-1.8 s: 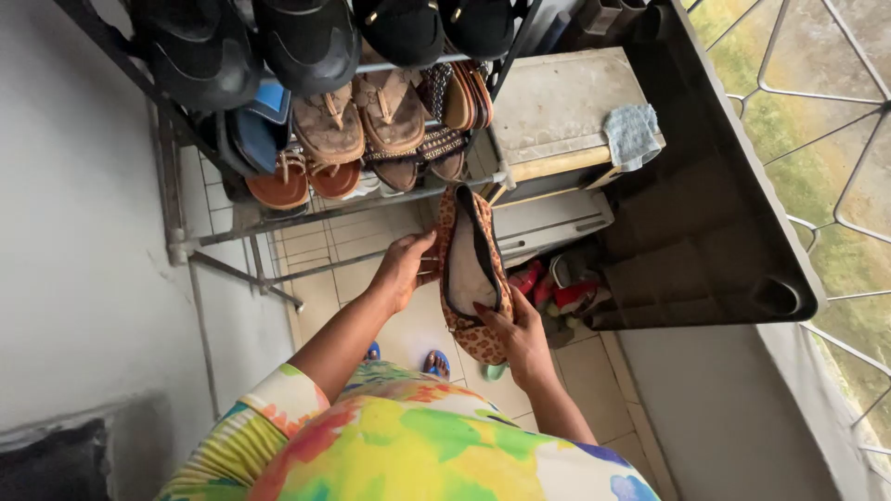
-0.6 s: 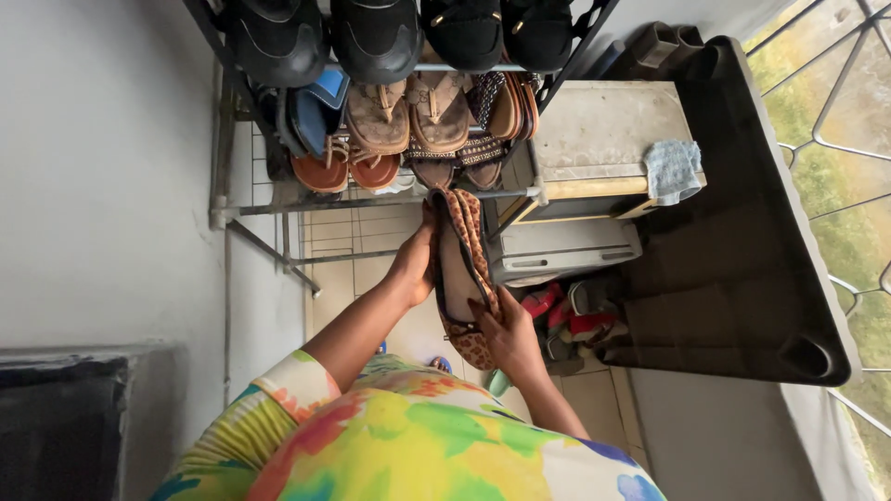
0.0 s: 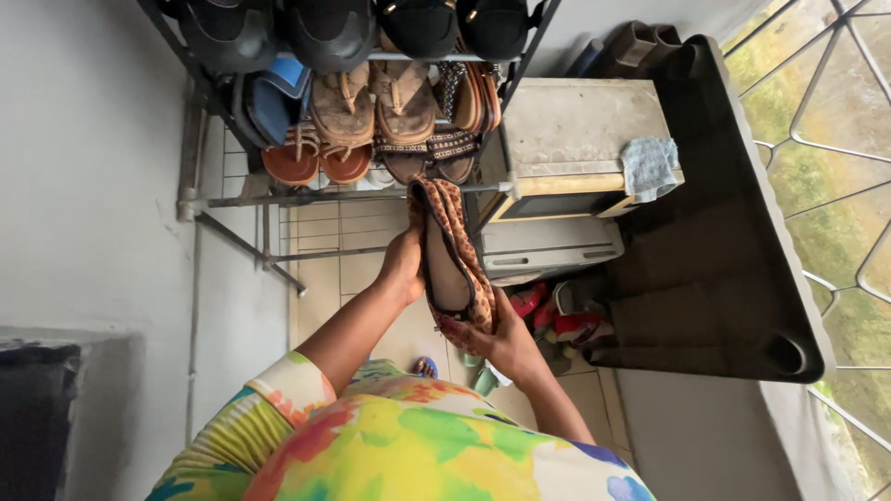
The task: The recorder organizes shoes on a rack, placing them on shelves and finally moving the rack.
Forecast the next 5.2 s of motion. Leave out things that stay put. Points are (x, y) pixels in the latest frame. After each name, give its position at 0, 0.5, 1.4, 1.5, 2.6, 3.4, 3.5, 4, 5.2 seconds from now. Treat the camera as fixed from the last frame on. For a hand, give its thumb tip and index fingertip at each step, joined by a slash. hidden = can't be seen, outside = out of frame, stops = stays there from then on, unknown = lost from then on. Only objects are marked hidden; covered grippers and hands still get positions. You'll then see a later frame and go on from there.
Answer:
leopard-print ballet flat: (445, 259) (483, 262) (517, 246) (519, 251) (541, 169) (551, 142) (546, 148) stops
leopard-print ballet flat: (472, 257) (507, 252) (546, 246) (547, 251) (584, 165) (591, 148) stops
left hand: (419, 212)/(446, 218) (460, 235)/(478, 245) (509, 230)/(512, 236) (512, 234)/(514, 245) (543, 148)/(535, 157) (542, 180)/(537, 171) (503, 196)/(500, 193) (408, 190)/(392, 182) (401, 183)/(400, 175)
right hand: (459, 324)/(468, 288) (507, 330)/(509, 294) (547, 285)/(542, 263) (552, 283)/(540, 259) (599, 175)/(607, 161) (574, 188)/(591, 168) (553, 197)/(557, 187) (479, 176)/(477, 169) (462, 186)/(455, 183)

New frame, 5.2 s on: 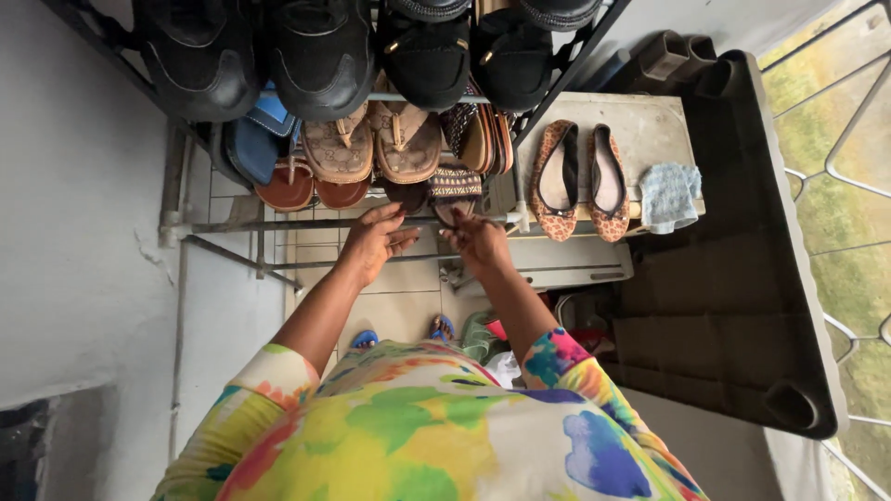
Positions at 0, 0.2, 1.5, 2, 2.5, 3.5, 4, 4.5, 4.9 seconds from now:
brown slide sandal with woven strap: (455, 185) (453, 205) (569, 174) (577, 170) (574, 162) stops
brown slide sandal with woven strap: (406, 193) (406, 193) (406, 193) (406, 193) (406, 193) (412, 168) (421, 182) (454, 270) (533, 272)
left hand: (399, 218)/(400, 206) (418, 232)/(426, 225) (511, 248)/(512, 249) (491, 247)/(494, 249) (417, 202)/(412, 194) (406, 228)/(406, 203) (377, 228)/(380, 211) (428, 254)/(430, 257) (507, 259)/(509, 260)
right hand: (464, 220)/(458, 215) (466, 245)/(457, 242) (596, 225)/(595, 212) (615, 211)/(623, 216) (467, 207)/(467, 206) (420, 169)/(421, 180) (444, 221)/(440, 217) (496, 324)/(488, 319) (564, 329)/(553, 319)

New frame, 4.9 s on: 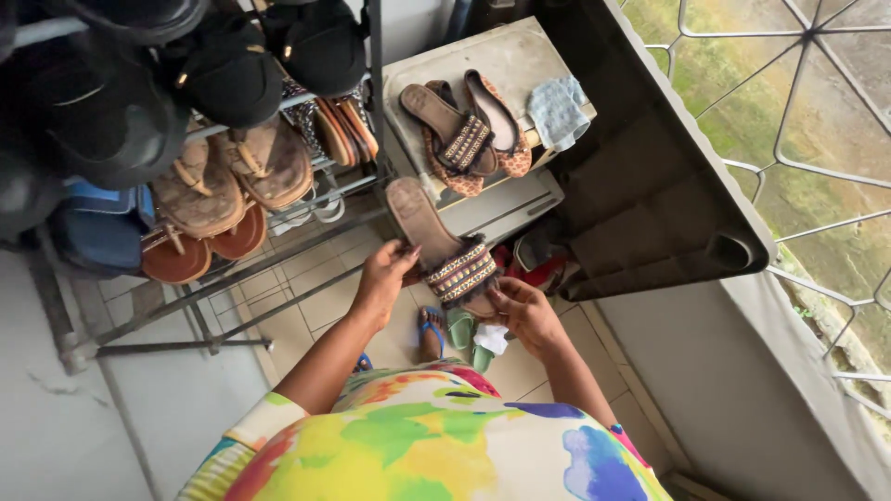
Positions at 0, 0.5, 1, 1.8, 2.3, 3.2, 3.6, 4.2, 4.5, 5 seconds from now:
brown slide sandal with woven strap: (450, 131) (450, 131) (450, 131) (450, 131) (456, 113) (414, 130) stops
brown slide sandal with woven strap: (445, 250) (523, 158) (508, 103) (491, 101) (479, 93) stops
tan patterned thong sandal: (269, 163) (269, 163) (269, 163) (269, 163) (269, 163) (252, 151) (259, 152) (258, 185) (296, 220) (341, 235)
left hand: (415, 250)/(419, 249) (429, 204)/(447, 210) (405, 227)/(414, 223) (399, 216)/(405, 216) (342, 226)/(352, 222) (234, 228)/(182, 171) (228, 230)/(162, 157) (231, 235)/(144, 170) (233, 233)/(158, 186) (265, 255)/(205, 224)
right hand: (496, 290)/(485, 285) (568, 197)/(556, 191) (553, 121)/(543, 123) (537, 120)/(545, 121) (475, 158)/(475, 157) (275, 195)/(218, 140) (274, 187)/(240, 126) (288, 248)/(253, 173) (335, 308)/(317, 238) (390, 308)/(362, 256)

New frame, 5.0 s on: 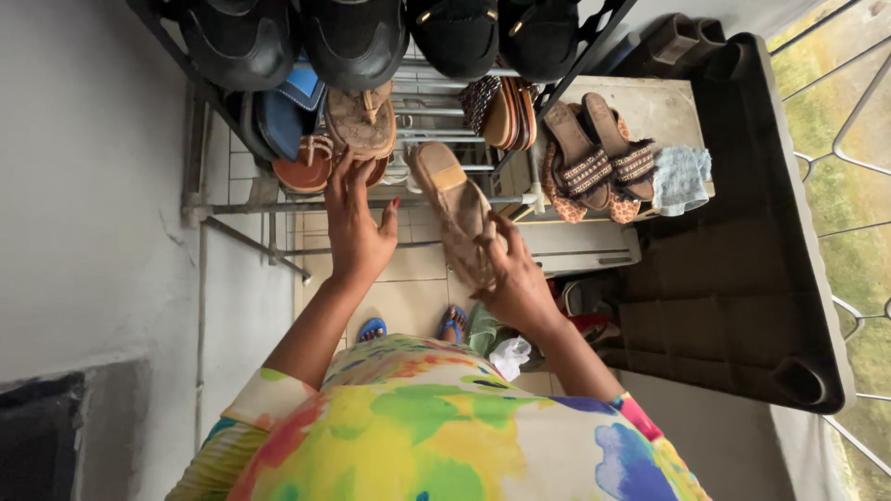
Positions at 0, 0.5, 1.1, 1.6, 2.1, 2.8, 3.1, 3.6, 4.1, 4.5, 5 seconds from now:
tan patterned thong sandal: (458, 216) (460, 164) (458, 144) (459, 129) (454, 131) (473, 141) stops
tan patterned thong sandal: (362, 120) (362, 120) (362, 120) (362, 120) (362, 120) (370, 123) (373, 120) (389, 137) (425, 210) (434, 225) (434, 237)
left hand: (394, 205)/(369, 158) (388, 219)/(371, 195) (374, 220)/(359, 195) (374, 222)/(358, 193) (372, 221)/(353, 196) (364, 189)/(343, 148) (367, 185)/(348, 139) (374, 198)/(353, 149) (391, 266)/(390, 228) (401, 258)/(400, 238) (404, 263)/(401, 249)
right hand: (473, 298)/(475, 242) (456, 229)/(464, 172) (460, 183)/(461, 140) (456, 175)/(466, 135) (447, 175)/(463, 139) (405, 147)/(394, 150) (397, 136)/(383, 146) (420, 170)/(409, 177) (457, 288)/(450, 281) (465, 296)/(459, 291) (471, 299)/(459, 295)

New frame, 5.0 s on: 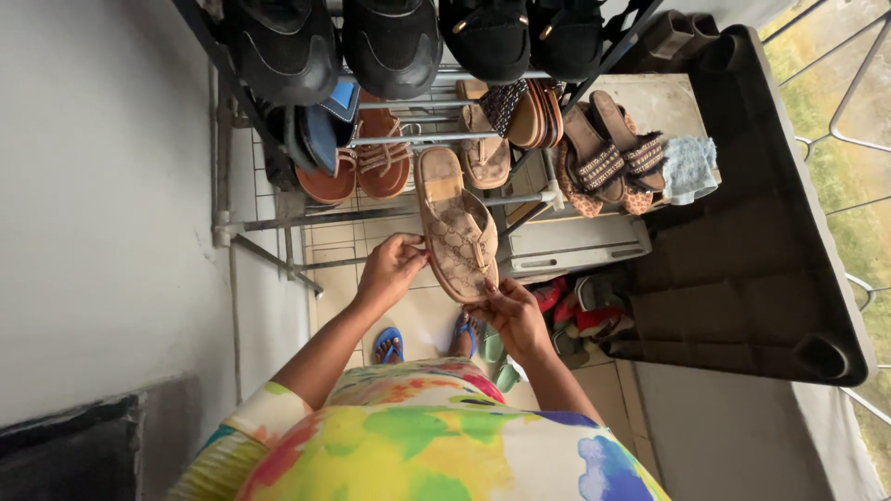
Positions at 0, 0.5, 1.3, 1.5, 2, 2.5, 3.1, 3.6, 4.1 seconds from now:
tan patterned thong sandal: (457, 225) (459, 170) (440, 147) (440, 148) (443, 146) stops
left hand: (426, 255)/(421, 243) (415, 185)/(418, 165) (395, 183)/(401, 176) (397, 186)/(405, 165) (399, 193)/(406, 161) (378, 213)/(357, 191) (352, 194)/(319, 169) stops
right hand: (493, 286)/(481, 283) (487, 225)/(481, 223) (460, 177)/(457, 174) (460, 183)/(456, 181) (460, 182)/(452, 180) (478, 213)/(470, 217) (410, 199)/(404, 182) (409, 175)/(398, 169) (410, 181)/(403, 168)

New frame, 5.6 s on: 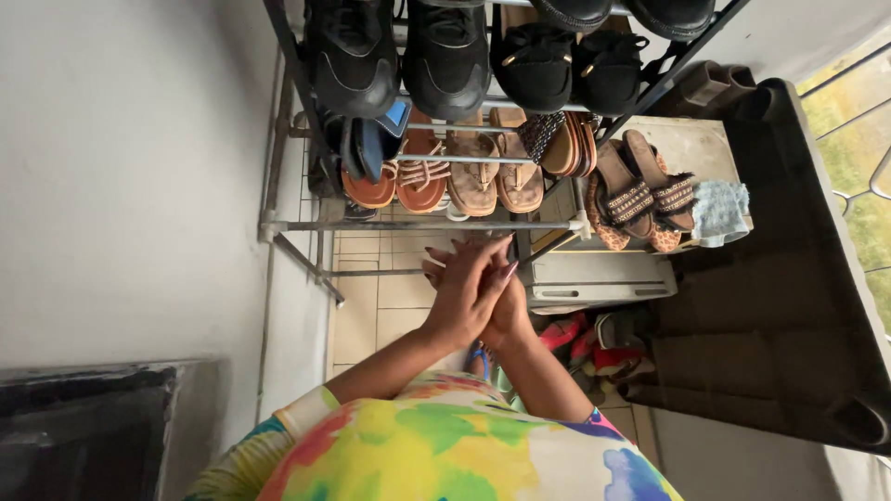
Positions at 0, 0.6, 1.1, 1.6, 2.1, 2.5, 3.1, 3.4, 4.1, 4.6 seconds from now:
brown slide sandal with woven strap: (624, 191) (624, 191) (624, 191) (624, 191) (611, 191) (602, 194) (617, 198) (639, 209) (563, 244) (482, 224)
left hand: (509, 273)/(500, 240) (456, 281)/(449, 252) (518, 308)/(524, 300) (579, 278)/(590, 270) (621, 261)/(624, 254) (615, 257)/(620, 250) (608, 248)/(609, 244) (615, 254)/(617, 250) (566, 271)/(563, 234) (499, 191)/(495, 193)
right hand: (507, 244)/(464, 240) (544, 266)/(515, 260) (580, 290)/(565, 283) (642, 260)/(634, 254) (628, 240)/(623, 240) (618, 234)/(617, 241) (632, 254)/(626, 249) (661, 273)/(647, 265) (603, 322)/(578, 307) (525, 288)/(523, 253)

